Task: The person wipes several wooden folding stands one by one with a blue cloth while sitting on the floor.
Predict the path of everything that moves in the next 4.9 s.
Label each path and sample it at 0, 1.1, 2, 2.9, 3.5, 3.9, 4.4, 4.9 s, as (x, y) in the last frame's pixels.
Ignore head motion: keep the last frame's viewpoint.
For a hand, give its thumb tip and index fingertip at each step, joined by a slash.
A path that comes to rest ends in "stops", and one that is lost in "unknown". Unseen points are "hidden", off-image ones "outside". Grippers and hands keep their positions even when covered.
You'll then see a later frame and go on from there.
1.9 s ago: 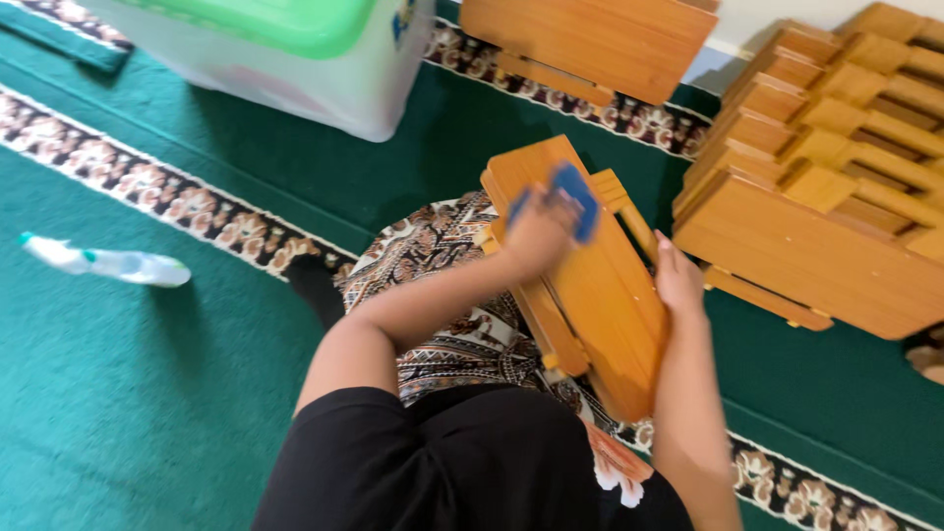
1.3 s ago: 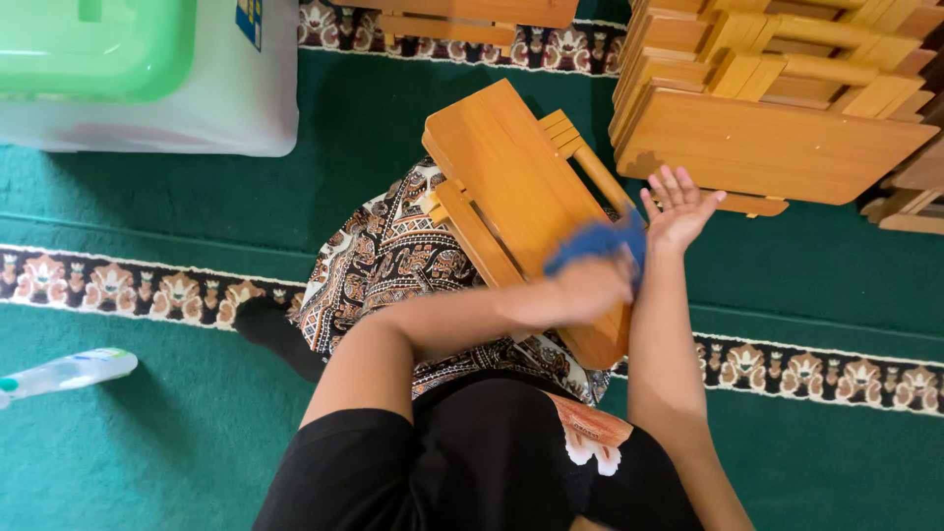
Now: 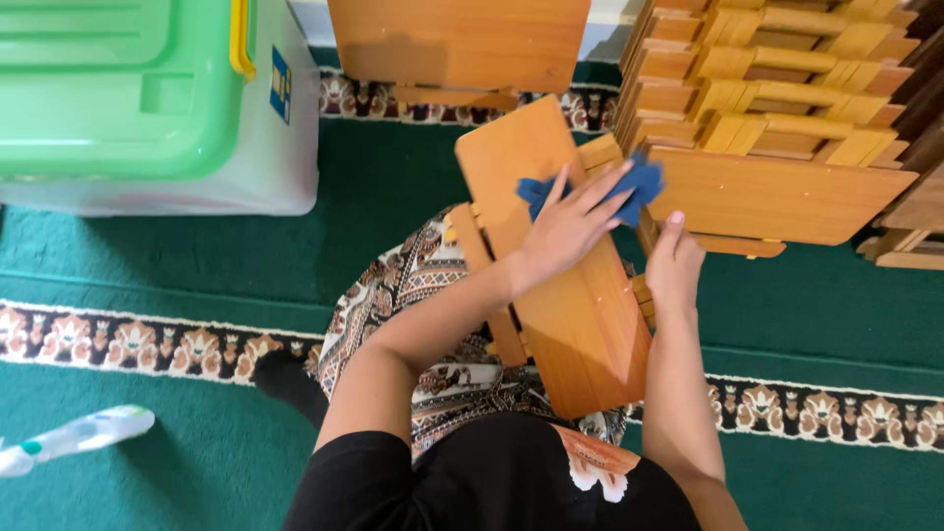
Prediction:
blue cloth: (608, 192) (581, 211) (492, 113) (561, 187) (614, 276) (557, 267) (471, 213) (369, 171)
wooden folding stand: (563, 273) (561, 260) (564, 264) (584, 252) (590, 253) (576, 223) (519, 219) (461, 194)
left hand: (617, 229)/(629, 195) (704, 238)/(680, 235) (496, 93)/(502, 80) (553, 224)/(559, 197) (650, 326)/(667, 308) (599, 367)/(590, 265) (491, 282)/(474, 222) (385, 238)/(357, 189)
right hand: (677, 212)/(657, 224) (719, 245)/(694, 264) (718, 239)/(700, 253) (699, 249)/(681, 273) (671, 267)/(681, 258) (661, 208)/(644, 203) (574, 148)/(572, 138) (537, 136)/(549, 100)

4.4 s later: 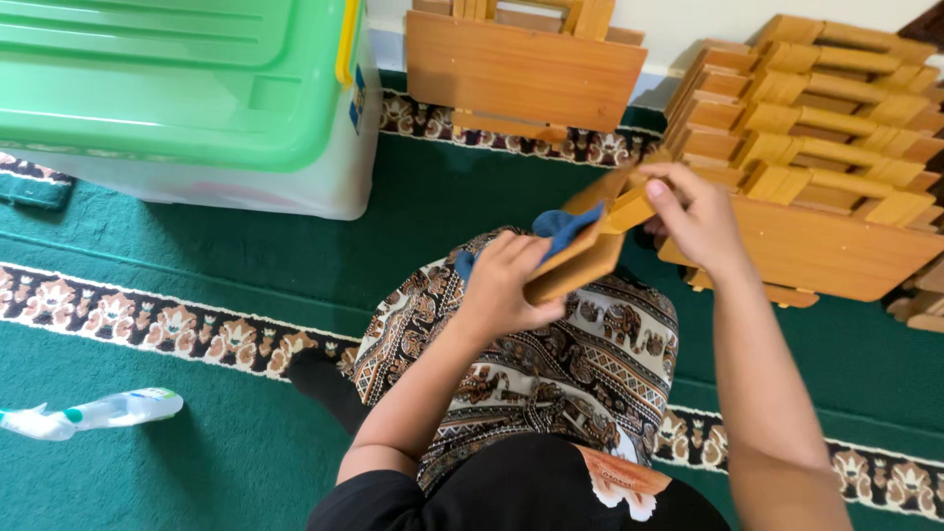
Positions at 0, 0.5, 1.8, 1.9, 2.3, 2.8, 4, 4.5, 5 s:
blue cloth: (549, 233) (453, 185) (399, 153) (400, 165) (409, 174) (409, 169) (411, 165) (417, 75) (585, 116)
wooden folding stand: (590, 243) (526, 213) (513, 64) (512, 69) (516, 80) (515, 80) (515, 72) stops
left hand: (558, 299)/(551, 242) (459, 248)/(440, 200) (428, 128)/(390, 114) (435, 134)/(397, 117) (437, 140)/(408, 121) (438, 139)/(403, 122) (431, 158)/(412, 130) (444, 62)/(406, 28) (597, 122)/(610, 109)
right hand: (647, 184)/(641, 174) (602, 169)/(617, 137) (521, 34)/outside (525, 40)/outside (610, 73)/(652, 59) (603, 77)/(635, 62) (590, 132)/(631, 111) (564, 189)/(577, 164) (567, 192)/(580, 168)

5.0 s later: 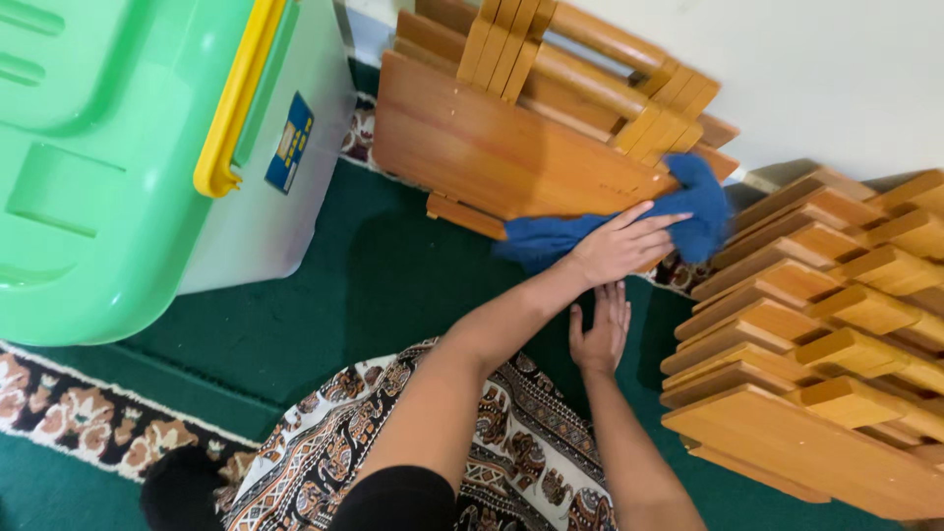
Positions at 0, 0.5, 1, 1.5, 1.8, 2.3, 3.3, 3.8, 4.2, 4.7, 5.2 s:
blue cloth: (627, 226) (406, 120) (441, 97) (514, 175) (489, 140) (532, 138) (614, 324) (624, 421) (607, 408) stops
left hand: (640, 240)/(661, 229) (451, 112)/(429, 65) (471, 115)/(473, 75) (536, 202)/(547, 173) (555, 174)/(555, 128) (575, 187)/(561, 140) (612, 343)/(645, 317) (616, 433)/(632, 410) (598, 384)/(601, 354) (580, 350)/(577, 325) (567, 364)/(579, 342)
right hand: (576, 304)/(600, 278) (576, 300)/(599, 277) (577, 298)/(597, 275) (581, 297)/(602, 274) (582, 298)/(603, 274) (586, 297)/(606, 275) (605, 346)/(609, 331) (627, 417)/(630, 407) (642, 414)/(640, 420) (664, 414)/(656, 422) (680, 416)/(669, 417)

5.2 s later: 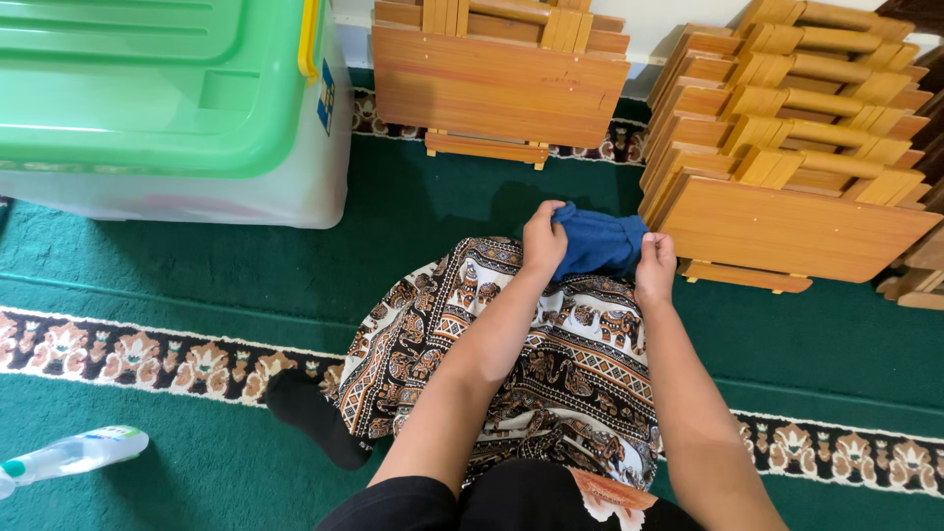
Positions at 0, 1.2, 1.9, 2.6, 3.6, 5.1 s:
blue cloth: (597, 242) (604, 231) (624, 225) (598, 222) (456, 89) (558, 65)
left hand: (557, 221)/(561, 200) (543, 203)/(541, 180) (569, 204)/(572, 184) (552, 197)/(545, 202) (481, 70)/(456, 67) (590, 82)/(577, 43)
right hand: (650, 228)/(643, 234) (680, 224)/(680, 225) (696, 222)/(697, 203) (631, 194)/(641, 200) (558, 174)/(552, 179) (556, 181)/(548, 185)

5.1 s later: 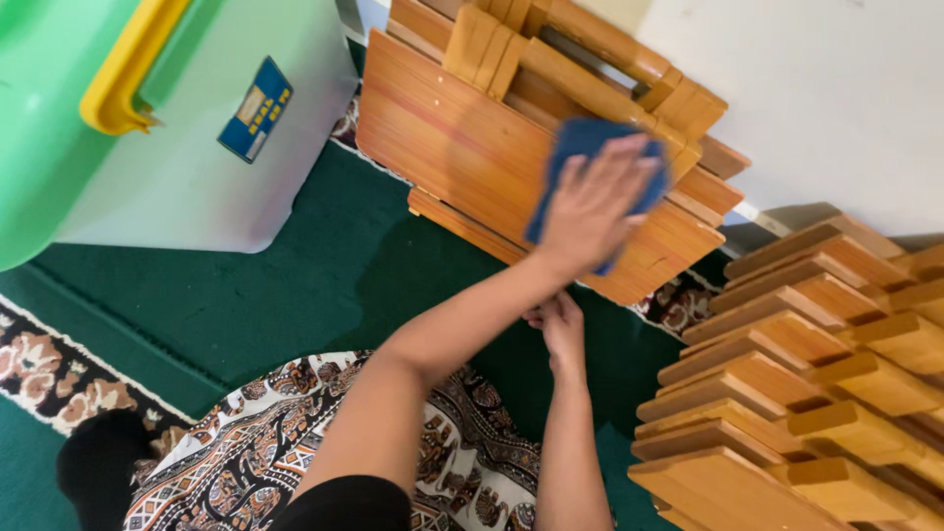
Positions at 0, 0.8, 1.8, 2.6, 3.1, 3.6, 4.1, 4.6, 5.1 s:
blue cloth: (597, 180) (659, 237) (449, 179) (495, 72) (487, 64) (439, 72) (443, 81) (442, 79) (435, 81)
left hand: (630, 221)/(633, 167) (674, 272)/(720, 249) (487, 183)/(447, 137) (544, 58)/(545, 27) (479, 33)/(477, 6) (508, 82)/(533, 17) (510, 80)/(528, 46) (511, 98)/(530, 27) (506, 83)/(525, 41)
right hand: (544, 297)/(536, 294) (522, 311)/(522, 298) (521, 296)/(512, 308) stops

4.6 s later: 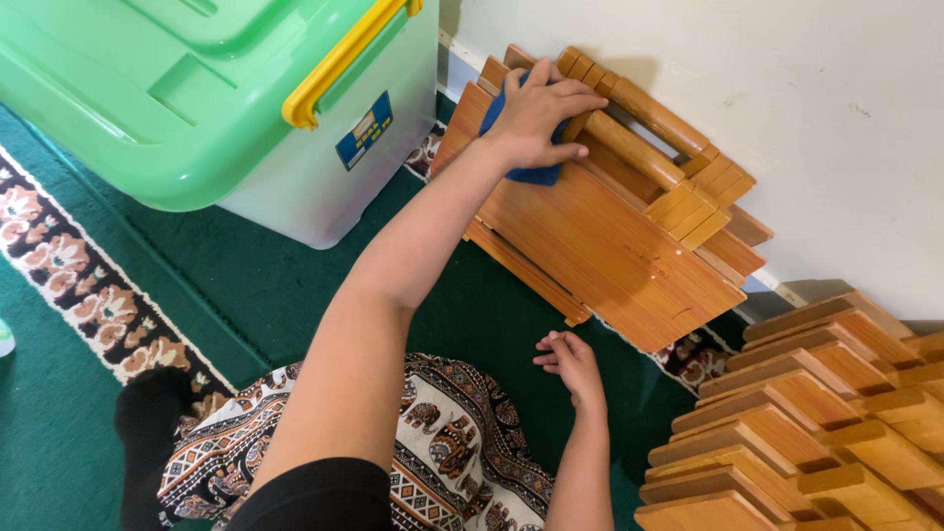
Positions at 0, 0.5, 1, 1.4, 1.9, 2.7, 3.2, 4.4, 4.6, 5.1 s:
blue cloth: (524, 130) (517, 130) (500, 135) (504, 140) (507, 143) (581, 255) (493, 120) (634, 208) (636, 313) (724, 286)
left hand: (579, 151)/(604, 97) (575, 139)/(598, 108) (574, 153)/(583, 121) (598, 162)/(591, 128) (594, 164)/(589, 129) (569, 274)/(591, 241) (519, 162)/(503, 108) (660, 242)/(652, 218) (645, 331)/(661, 321) (736, 321)/(760, 302)
right hand: (554, 333)/(543, 342) (554, 333)/(543, 340) (554, 333)/(544, 339) (554, 331)/(544, 337) (555, 332)/(545, 338) (557, 335)/(549, 340) (557, 332)/(547, 338) (557, 334)/(548, 334) (559, 337)/(550, 333) (534, 346)/(541, 341)

